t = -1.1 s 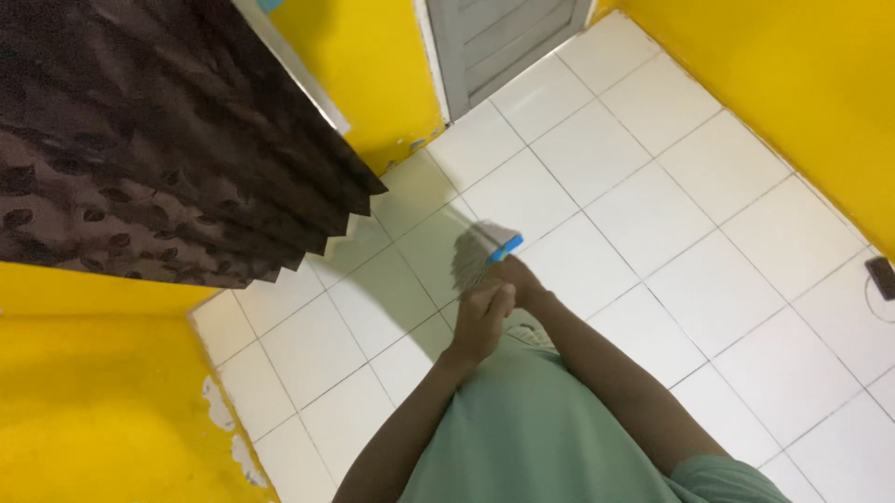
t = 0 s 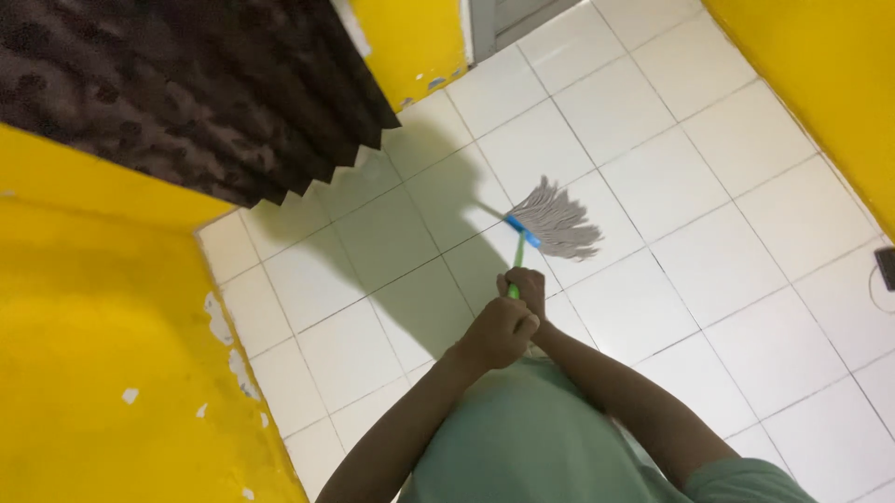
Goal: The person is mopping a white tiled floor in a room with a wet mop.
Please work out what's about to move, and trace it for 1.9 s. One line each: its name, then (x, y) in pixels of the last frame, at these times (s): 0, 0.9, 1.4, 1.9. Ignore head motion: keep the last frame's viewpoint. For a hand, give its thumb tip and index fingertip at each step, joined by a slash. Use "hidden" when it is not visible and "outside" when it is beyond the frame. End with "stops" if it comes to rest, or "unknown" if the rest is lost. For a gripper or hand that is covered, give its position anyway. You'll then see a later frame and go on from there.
string mop with green handle and blue clamp: (522, 242) (422, 332) (525, 276) (596, 264)
left hand: (533, 321)/(518, 335) (450, 361)/(456, 370) (551, 331)/(548, 340) (584, 360)/(580, 364)
right hand: (499, 280)/(506, 283) (427, 356)/(442, 357) (511, 302)/(515, 303) (559, 302)/(563, 314)

